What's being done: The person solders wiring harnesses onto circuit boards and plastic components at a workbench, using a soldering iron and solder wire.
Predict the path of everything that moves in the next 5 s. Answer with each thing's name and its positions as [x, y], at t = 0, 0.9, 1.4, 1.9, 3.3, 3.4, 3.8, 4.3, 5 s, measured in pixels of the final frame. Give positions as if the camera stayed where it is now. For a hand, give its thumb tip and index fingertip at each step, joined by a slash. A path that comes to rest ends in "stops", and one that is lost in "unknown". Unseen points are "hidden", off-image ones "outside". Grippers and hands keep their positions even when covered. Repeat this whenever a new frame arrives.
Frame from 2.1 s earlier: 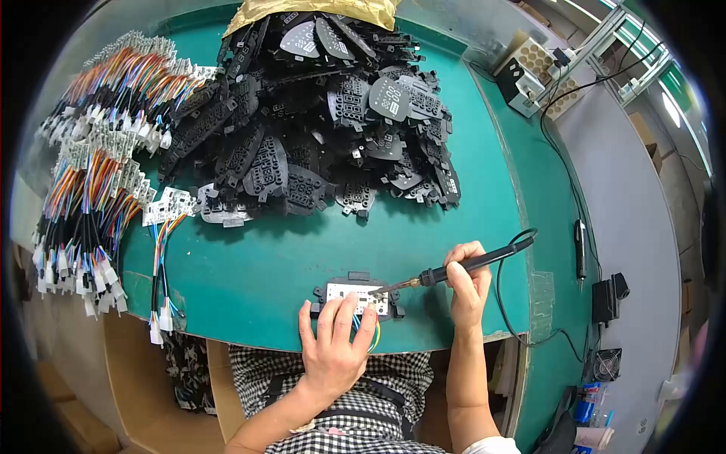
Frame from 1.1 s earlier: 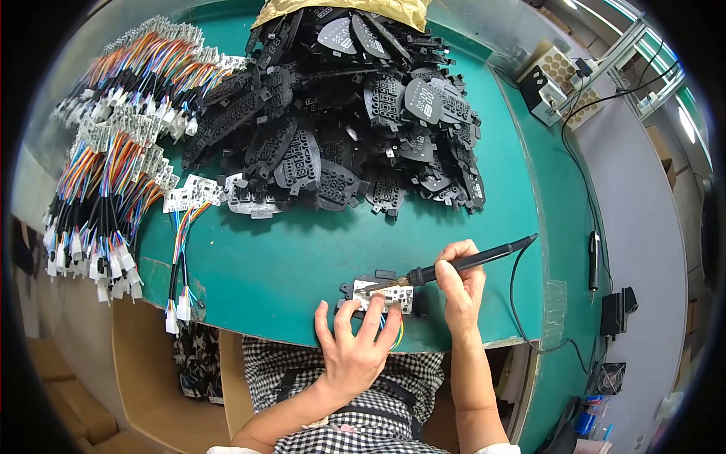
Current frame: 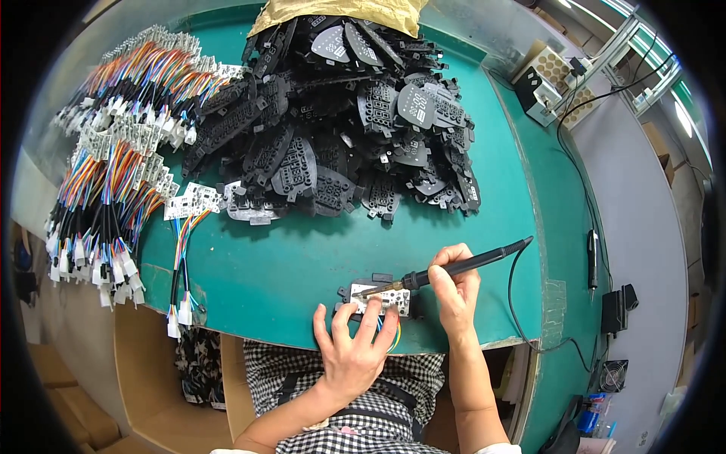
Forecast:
black soldering iron: [440, 271] [455, 281] [443, 282] [443, 282] [469, 277] [478, 276] [503, 273] [511, 275] [479, 291]
white circuit board with wires: [380, 300] [380, 300] [380, 299] [380, 299] [379, 298] [382, 300] [268, 248] [262, 250] [262, 250]
black plastic panel: [379, 296] [380, 297] [380, 296] [380, 296] [380, 297] [383, 300] [269, 253] [263, 253] [263, 253]
black plastic panel: [295, 168] [295, 168] [295, 168] [295, 168] [295, 168] [295, 168] [295, 168] [337, 200] [378, 311]
left hand: [376, 339]/[391, 314] [354, 314]/[356, 302] [348, 309]/[344, 298] [345, 312]/[344, 297] [342, 308]/[343, 298] [347, 311]/[349, 302] [229, 250]/[235, 238] [334, 259]/[341, 256] [378, 336]/[369, 300]
right hand: [431, 269]/[437, 264] [456, 272]/[460, 272] [439, 277]/[445, 273] [437, 278]/[446, 275] [482, 266]/[481, 268] [499, 264]/[498, 268] [522, 265]/[518, 269] [529, 269]/[524, 274] [483, 281]/[488, 278]

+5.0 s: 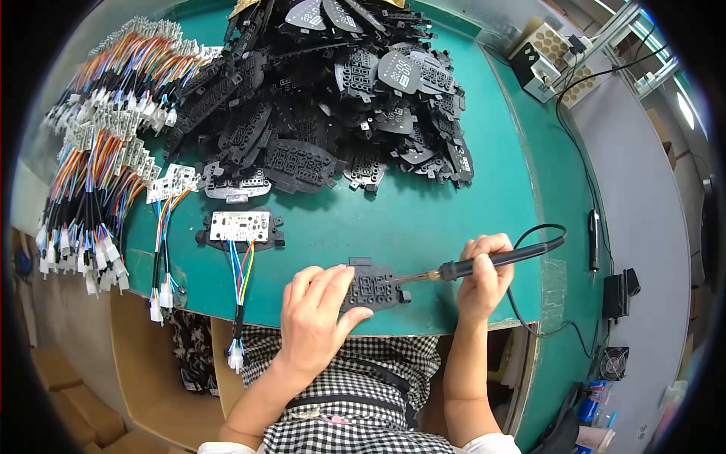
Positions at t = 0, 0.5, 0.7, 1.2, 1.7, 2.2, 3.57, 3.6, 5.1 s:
black soldering iron: [471, 267] [453, 264] [451, 264] [450, 263] [469, 258] [464, 249] [475, 251] [475, 251] [477, 271]
white circuit board with wires: [169, 185] [169, 185] [169, 185] [169, 185] [169, 185] [169, 181] [363, 285] stops
left hand: [363, 316]/[351, 277] [368, 312]/[340, 256] [367, 311]/[342, 253] [368, 310]/[343, 253] [365, 318]/[338, 259] [151, 195]/[164, 171] [343, 311]/[360, 287] [342, 309]/[359, 286] [369, 324]/[370, 289]
right hand: [475, 256]/[481, 253] [442, 259]/[452, 256] [442, 259]/[452, 255] [442, 259]/[452, 257] [481, 242]/[484, 243] [476, 233]/[479, 235] [486, 237]/[484, 240] [486, 237]/[484, 240] [481, 262]/[483, 261]

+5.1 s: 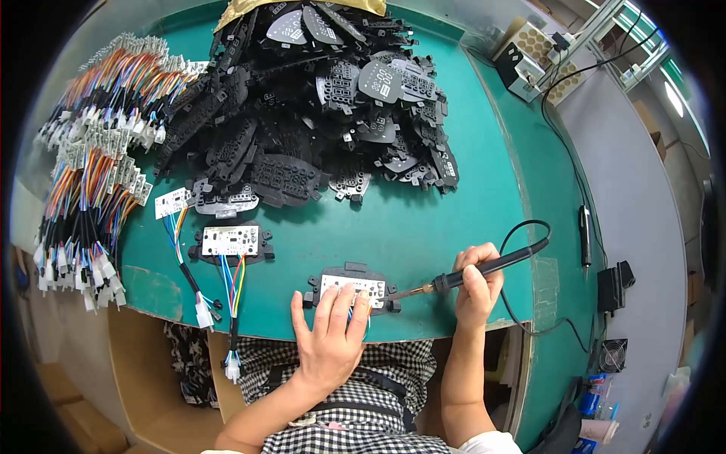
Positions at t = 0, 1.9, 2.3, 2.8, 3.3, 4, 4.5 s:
black soldering iron: [465, 276] [461, 282] [461, 281] [461, 269] [452, 266] stops
right hand: [469, 266]/[471, 266] [457, 277]/[466, 273] [456, 278]/[465, 273] [462, 262]/[467, 261] [450, 260]/[458, 259] unknown

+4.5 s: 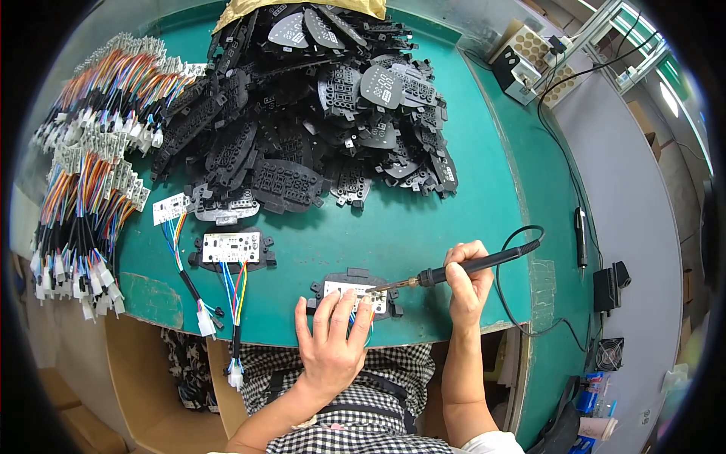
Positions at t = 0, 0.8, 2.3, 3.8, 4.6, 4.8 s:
black soldering iron: [450, 271] [445, 263] [417, 264] [417, 264] [419, 272] [418, 273]
left hand: [358, 331]/[364, 305] [358, 333]/[365, 305] [355, 338]/[365, 305] [358, 338]/[365, 304] [317, 305]/[318, 295] [319, 305]/[320, 294]
right hand: [448, 264]/[456, 263] [449, 254]/[452, 253] [407, 261]/[416, 256] [408, 260]/[415, 257] [412, 267]/[418, 264] [411, 267]/[418, 264]

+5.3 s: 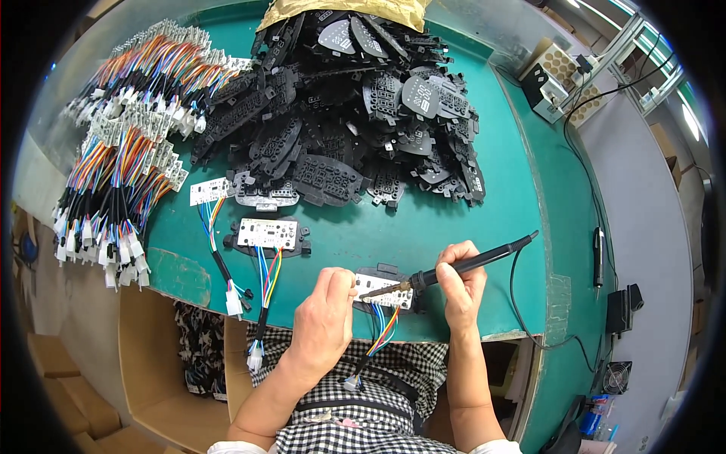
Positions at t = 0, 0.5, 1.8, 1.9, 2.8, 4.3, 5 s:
black soldering iron: [445, 271] hidden [497, 260] [489, 258] [498, 255] [488, 262] [468, 271]
black plastic panel: [383, 288] [384, 287] [279, 242] [269, 242] [272, 217] stops
white circuit board with wires: [383, 292] [383, 291] [274, 236] [265, 239] [269, 218] stops
black plastic panel: [328, 179] [328, 179] [328, 179] [328, 179] [328, 179] [364, 283] [383, 289]
left hand: [346, 297]/[349, 285] [346, 296]/[349, 284] [238, 242]/[231, 223] [231, 236]/[226, 220] [283, 242]/[285, 213] [328, 316]/[347, 301] [361, 310]/[357, 258]

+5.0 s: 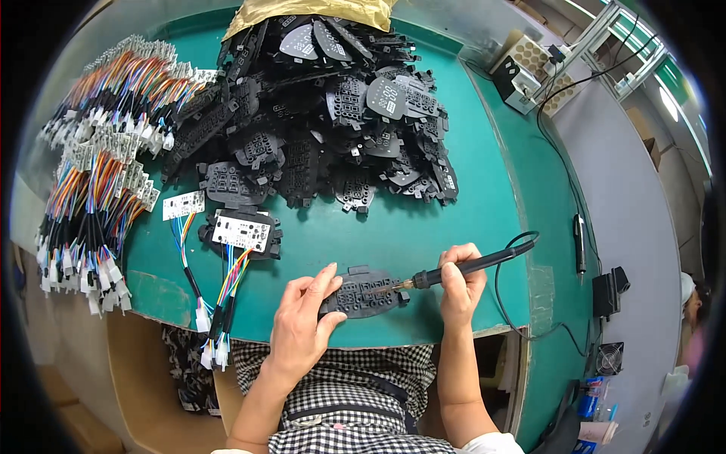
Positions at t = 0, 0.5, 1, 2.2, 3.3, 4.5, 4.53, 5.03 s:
black soldering iron: [447, 272] [445, 272] [446, 273] [460, 267] [470, 260] [472, 275] [471, 276] [463, 280]
white circuit board with wires: [184, 204] [184, 204] [184, 204] [187, 201] [371, 304] [358, 291] stops
right hand: [444, 263]/[450, 265] [440, 264]/[447, 267] [441, 267]/[447, 268] [473, 252]/[472, 255] [484, 248]/[482, 253] [474, 266]/[476, 265] [473, 269]/[476, 267] [465, 271]/[467, 272]

